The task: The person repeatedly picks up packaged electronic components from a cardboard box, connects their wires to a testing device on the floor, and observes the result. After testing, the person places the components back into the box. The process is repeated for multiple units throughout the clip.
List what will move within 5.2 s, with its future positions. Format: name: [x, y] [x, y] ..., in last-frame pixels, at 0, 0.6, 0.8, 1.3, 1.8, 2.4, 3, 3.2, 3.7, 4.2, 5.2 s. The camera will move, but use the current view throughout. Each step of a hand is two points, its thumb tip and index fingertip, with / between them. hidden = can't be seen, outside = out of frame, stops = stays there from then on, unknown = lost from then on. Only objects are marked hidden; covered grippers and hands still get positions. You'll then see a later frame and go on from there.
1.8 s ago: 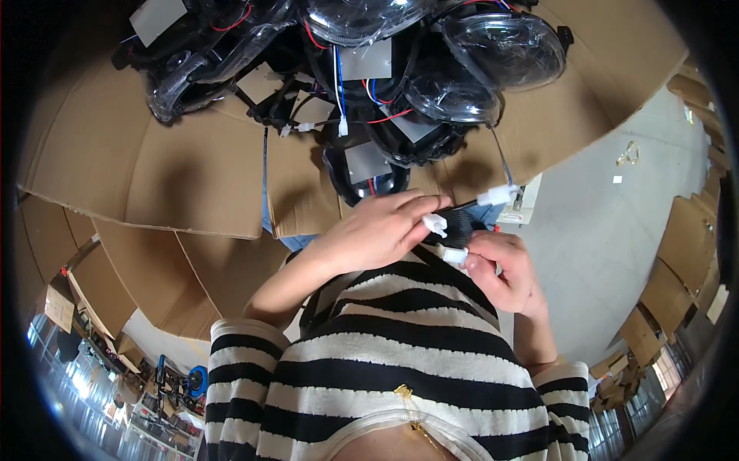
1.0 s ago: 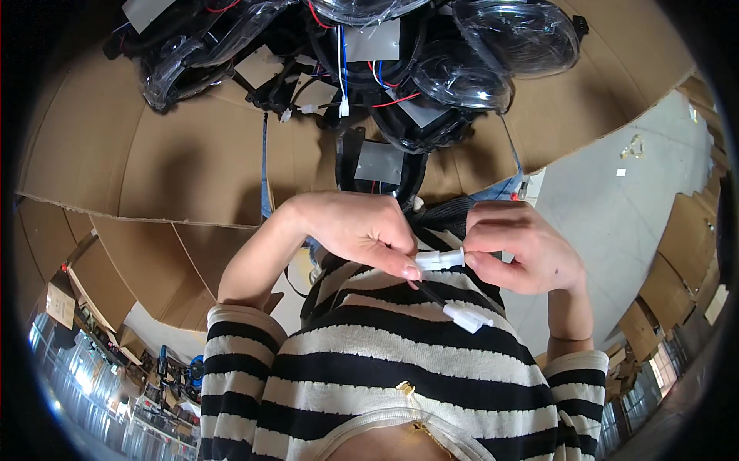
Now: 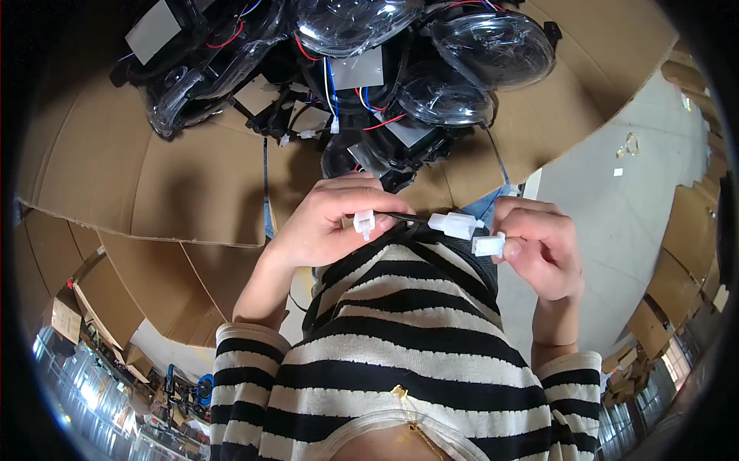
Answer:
white test plug with lead: [488, 245] [480, 209] [533, 222] [458, 267] [425, 322] [438, 305] [449, 290] [417, 260] [388, 241] [384, 234] [382, 232]
black headlight with wires: [364, 159] [344, 153] [335, 182] [143, 266] hidden hidden hidden hidden [199, 248] stops
black headlight with wires: [356, 71] [356, 71] [356, 71] [356, 71] [356, 71] [367, 69] [353, 176] [335, 186] [306, 160] stops
left hand: [391, 225]/[404, 211] [380, 214]/[395, 196] [307, 257]/[313, 228] [103, 294]/[103, 288] [295, 214]/[310, 193] [374, 106]/[370, 102] [322, 209]/[321, 191] [321, 230]/[320, 215] [138, 282]/[147, 277] [67, 365]/[60, 316] [57, 340]/[54, 303]
right hand: [501, 248]/[500, 253] [498, 212]/[504, 228] [538, 231]/[537, 246] [470, 270]/[479, 273] [444, 324]/[449, 320] outside/[533, 440] [466, 289]/[471, 302] [429, 261]/[434, 273] [399, 241]/[401, 250] [395, 233]/[397, 241] [390, 229]/[396, 240]

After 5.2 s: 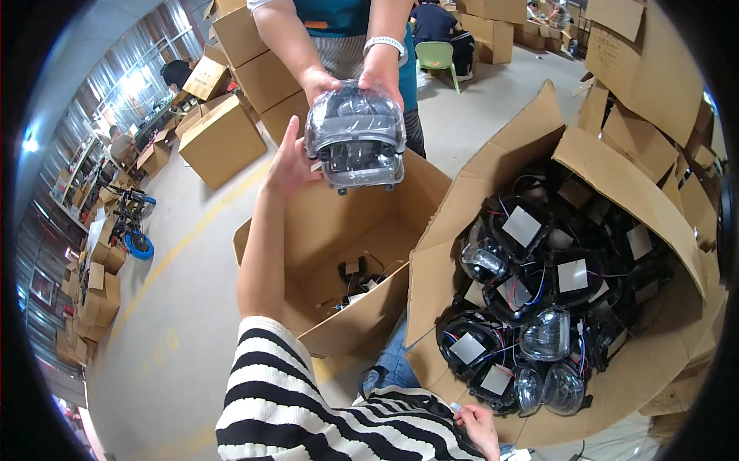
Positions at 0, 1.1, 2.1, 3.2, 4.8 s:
plastic-wrapped headlight with wires: [354, 123] [343, 183] [386, 263] [375, 267] [363, 234]
left hand: [295, 121]/[324, 126] [317, 184]/[308, 175] [375, 302]/[372, 307] [340, 270]/[337, 260] [307, 287]/[324, 243]

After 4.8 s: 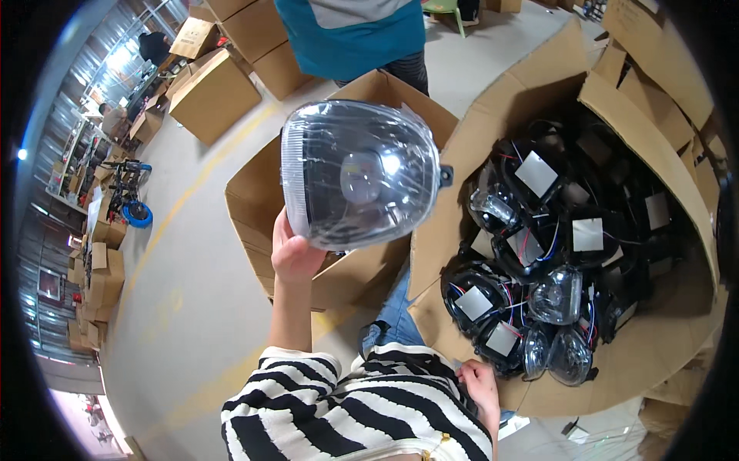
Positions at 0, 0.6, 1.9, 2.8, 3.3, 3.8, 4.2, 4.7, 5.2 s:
white test plug with lead: hidden hidden [488, 403] [493, 423] [494, 423] [490, 421] [507, 432] [479, 411] [477, 401]
plastic-wrapped headlight with wires: [360, 173] [483, 335] [490, 338] [492, 339] [496, 340] [490, 338] [502, 328] [334, 196] hidden
left hand: [294, 239]/[314, 186] [431, 316]/[454, 309] [485, 377]/[511, 376] [480, 383]/[491, 383] [475, 384]/[489, 384] [467, 388]/[484, 390] [435, 311]/[447, 306] [317, 167]/[319, 164] [433, 288]/[441, 293]
right hand: [463, 367]/[457, 374] [521, 389]/[505, 386] [491, 409]/[483, 413] [497, 429]/[492, 432] [498, 429]/[491, 436] [495, 428]/[492, 432] [507, 434]/[500, 440] [483, 415]/[478, 420] [481, 406]/[476, 411]

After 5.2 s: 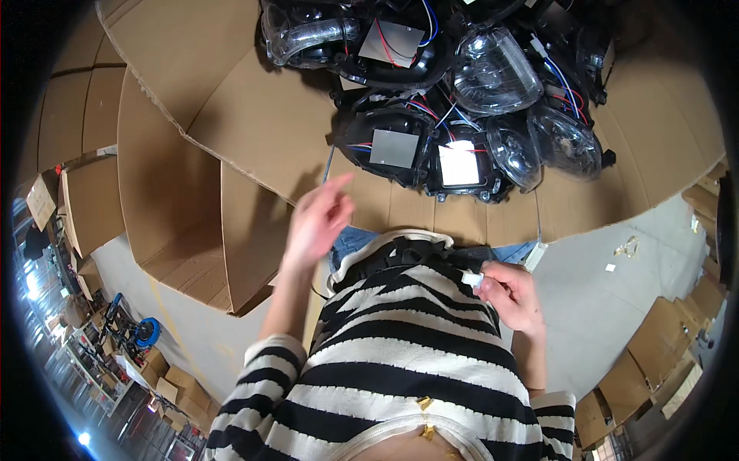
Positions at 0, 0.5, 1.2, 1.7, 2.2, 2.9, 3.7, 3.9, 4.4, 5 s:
white test plug with lead: [472, 279] [462, 283] [415, 291] [397, 277] [401, 268] [406, 253] [440, 253] [447, 235] [431, 242] [433, 268]
black headlight with wires: [390, 145] [389, 128] [385, 194] [383, 184] [383, 177] [386, 172] [382, 175] stops
left hand: [321, 181]/[338, 175] [375, 151]/[378, 145] [366, 244]/[376, 219] [377, 251]/[393, 211] [379, 243]/[398, 211] [375, 234]/[395, 197] [374, 249]/[383, 236] [388, 248]/[394, 238] [405, 261]/[411, 253] [395, 268]/[406, 261]
right hand: [481, 283]/[480, 292] [473, 284]/[473, 292] [427, 294]/[431, 292] [411, 282]/[416, 281] [414, 272]/[417, 276] [421, 262]/[425, 264] [453, 259]/[447, 264] [457, 243]/[448, 248] [442, 246]/[437, 253] [444, 271]/[444, 275]

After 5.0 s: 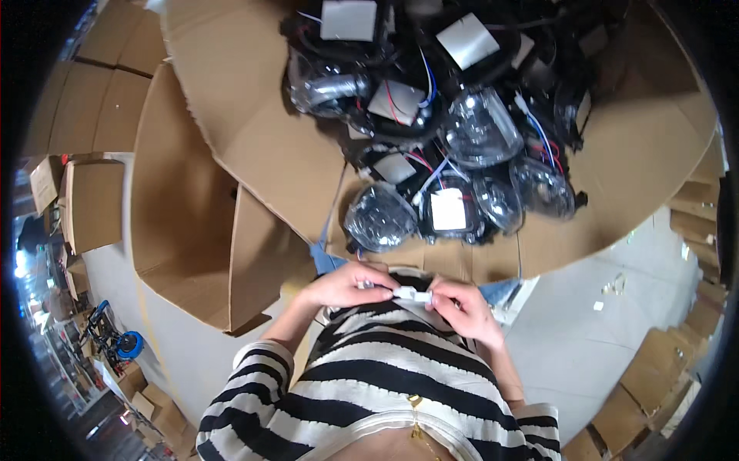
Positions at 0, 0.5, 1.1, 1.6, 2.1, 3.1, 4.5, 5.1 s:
white test plug with lead: [423, 297] [419, 298] [422, 298] [441, 293] [434, 297] [441, 285] [441, 291] [447, 298]
black headlight with wires: [380, 218] [384, 216] [385, 215] [234, 269] [215, 214] hidden hidden hidden
black headlight with silver backplate: [448, 210] [448, 210] [448, 210] [448, 210] [448, 210] [448, 210] [406, 193] [403, 211]
left hand: [388, 298]/[399, 292] [385, 297]/[397, 292] [393, 298]/[402, 293] [61, 286]/[64, 280] [204, 195]/[209, 194] [404, 163]/[395, 150] [392, 225]/[410, 224] [399, 246]/[427, 233]
right hand: [432, 300]/[432, 304] [431, 301]/[433, 303] [434, 302]/[435, 302] [451, 302]/[449, 299] [446, 300]/[447, 296] [451, 291]/[450, 287] [452, 297]/[452, 294] [459, 303]/[458, 300]

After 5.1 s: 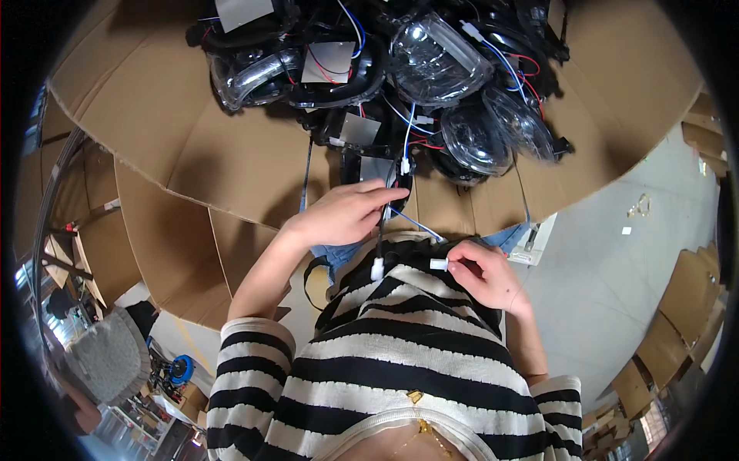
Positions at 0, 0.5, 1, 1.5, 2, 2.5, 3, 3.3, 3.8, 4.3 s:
white test plug with lead: [439, 264] [472, 273] [474, 268] [463, 267] [461, 250] [474, 230] [451, 248] [456, 254] [470, 242] [435, 256]
black headlight with silver backplate: [376, 175] [379, 171] [386, 175] [406, 190] [410, 177] [402, 173] [395, 184] [389, 177] [396, 177] [398, 177]
left hand: [375, 217]/[402, 194] [421, 229]/[428, 219] [423, 226]/[430, 219] [429, 246]/[442, 238] [418, 226]/[435, 214] [411, 200]/[428, 182] [411, 200]/[434, 151] [414, 218]/[434, 178] [414, 243]/[441, 236] [415, 246]/[424, 231]
right hand: [454, 267]/[453, 264] [483, 276]/[483, 273] [484, 272]/[486, 268] [475, 270]/[476, 267] [473, 252]/[470, 257] [481, 234]/[482, 241] [464, 252]/[466, 255] [468, 258]/[469, 259] [478, 246]/[476, 243] [453, 255]/[448, 251]

